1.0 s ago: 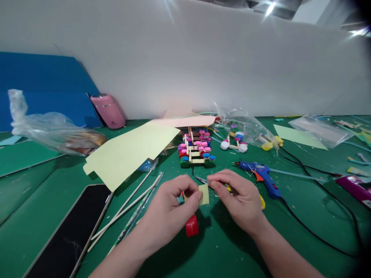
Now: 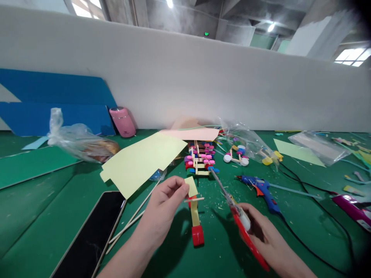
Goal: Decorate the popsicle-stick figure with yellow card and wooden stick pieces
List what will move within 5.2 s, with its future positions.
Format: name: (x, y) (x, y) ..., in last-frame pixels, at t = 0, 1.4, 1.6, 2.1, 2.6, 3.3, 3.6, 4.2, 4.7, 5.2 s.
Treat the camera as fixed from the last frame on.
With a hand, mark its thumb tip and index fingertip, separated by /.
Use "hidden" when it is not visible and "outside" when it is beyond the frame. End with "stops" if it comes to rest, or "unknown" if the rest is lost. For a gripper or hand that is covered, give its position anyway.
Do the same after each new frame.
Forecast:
small yellow card piece: (191, 187) (190, 188) (191, 188) (191, 188) (192, 189) (196, 193) (197, 193) (185, 182) (190, 186) (194, 190)
red and yellow handled scissors: (238, 214) hidden hidden hidden (213, 230) (219, 235) (229, 229) (245, 220) stops
left hand: (190, 184)/(189, 193) (190, 187)/(190, 194) (190, 187)/(191, 194) (191, 187)/(191, 194) (191, 187)/(191, 194) (196, 191)/(197, 198) (195, 190)/(197, 196) (186, 182)/(185, 185) (191, 185)/(190, 191) (194, 187)/(194, 193)

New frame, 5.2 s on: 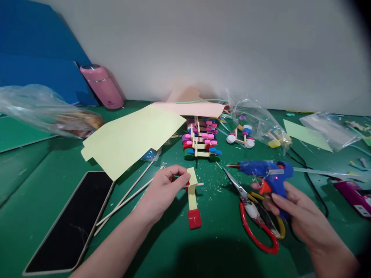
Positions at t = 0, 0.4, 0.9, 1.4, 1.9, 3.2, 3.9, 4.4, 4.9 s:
small yellow card piece: (191, 176) (192, 177) (194, 181) (197, 185) (196, 183) stops
blue hot glue gun: (270, 175) (257, 190) (245, 198) (248, 189) (254, 188) (257, 196) (251, 193) (253, 197) (258, 197)
left hand: (192, 173)/(192, 180) (192, 174)/(193, 182) (192, 178)/(194, 189) (194, 179)/(195, 192) (192, 180)/(195, 191) (189, 176)/(193, 188) (192, 180)/(194, 192) stops
right hand: (271, 193)/(263, 190) (259, 212)/(270, 222) (251, 215)/(242, 204) (250, 208)/(246, 206) (253, 208)/(250, 205) (256, 215)/(248, 209) (252, 213)/(247, 207) (253, 215)/(247, 210) (256, 216)/(250, 211)

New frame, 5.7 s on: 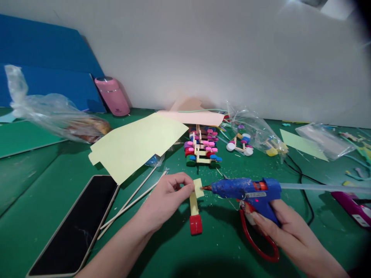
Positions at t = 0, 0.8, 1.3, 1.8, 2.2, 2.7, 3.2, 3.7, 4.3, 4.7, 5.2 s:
small yellow card piece: (198, 188) (199, 190) (199, 191) (193, 181) (194, 180) (201, 178) (203, 181) (201, 183) (202, 186) stops
blue hot glue gun: (255, 192) (255, 189) (258, 186) (259, 177) (262, 179) stops
left hand: (196, 184)/(196, 196) (196, 184)/(195, 197) (197, 186)/(197, 199) (191, 178)/(191, 189) (191, 177)/(193, 187) (197, 179)/(201, 184) (198, 183)/(202, 187) (197, 180)/(198, 189) (199, 183)/(198, 192) (199, 183)/(200, 191) (200, 183)/(202, 192)
right hand: (255, 217)/(252, 214) (254, 212)/(251, 211) (255, 210)/(252, 208) (262, 187)/(259, 189) (249, 181)/(246, 176) (214, 181)/(209, 182) (214, 182)/(207, 183) (210, 181)/(210, 196) (207, 190)/(208, 198) (203, 199)/(204, 196) (203, 195)/(205, 196)

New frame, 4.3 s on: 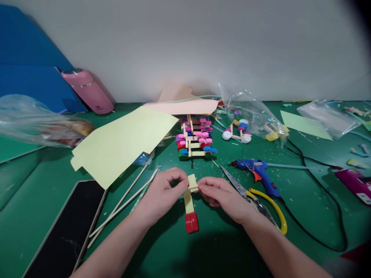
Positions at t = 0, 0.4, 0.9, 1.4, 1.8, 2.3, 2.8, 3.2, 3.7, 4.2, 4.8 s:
small yellow card piece: (192, 183) (193, 184) (194, 184) (195, 183) (197, 183) (199, 184) (199, 184) stops
left hand: (189, 180)/(189, 191) (189, 181)/(191, 190) (191, 180)/(193, 190) (192, 181)/(195, 190) (193, 182)/(197, 190) (195, 182)/(199, 192) (195, 182)/(200, 194) (196, 181)/(199, 195) (194, 187)/(201, 191) (194, 187)/(201, 191) (195, 187)/(204, 188)
right hand: (199, 187)/(200, 196) (194, 198)/(196, 194) (193, 194)/(197, 193) (197, 193)/(201, 196) (199, 192)/(203, 195) (202, 193)/(205, 196) (204, 193)/(204, 192) (204, 183)/(206, 187) stops

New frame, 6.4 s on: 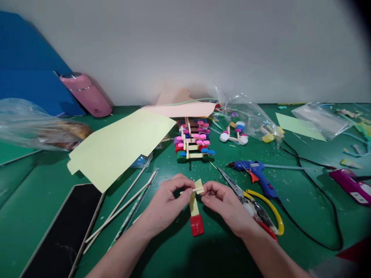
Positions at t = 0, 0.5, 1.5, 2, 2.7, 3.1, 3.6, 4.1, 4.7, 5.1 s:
right hand: (200, 196)/(203, 197) (206, 184)/(204, 180) (198, 195)/(198, 196) (199, 193)/(201, 195) (202, 188)/(203, 189) (202, 189)/(202, 190) (204, 189)/(203, 190) (205, 190)/(203, 188) (210, 190)/(205, 188) (212, 195)/(205, 195)

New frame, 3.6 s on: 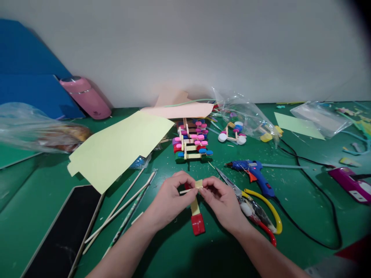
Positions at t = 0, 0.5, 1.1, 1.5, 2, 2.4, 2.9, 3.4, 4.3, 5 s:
short wooden stick: (190, 191) (192, 189) (191, 189) (192, 188) (191, 187) (192, 188) (193, 187) (194, 186) (196, 184) (198, 185)
right hand: (201, 189)/(200, 190) (202, 190)/(200, 188) (207, 190)/(201, 188) (209, 195)/(202, 195) (208, 194)/(199, 191) (209, 193)/(200, 189) (204, 191)/(201, 180) (201, 187)/(201, 187) (202, 184)/(202, 182) (201, 188)/(196, 186)

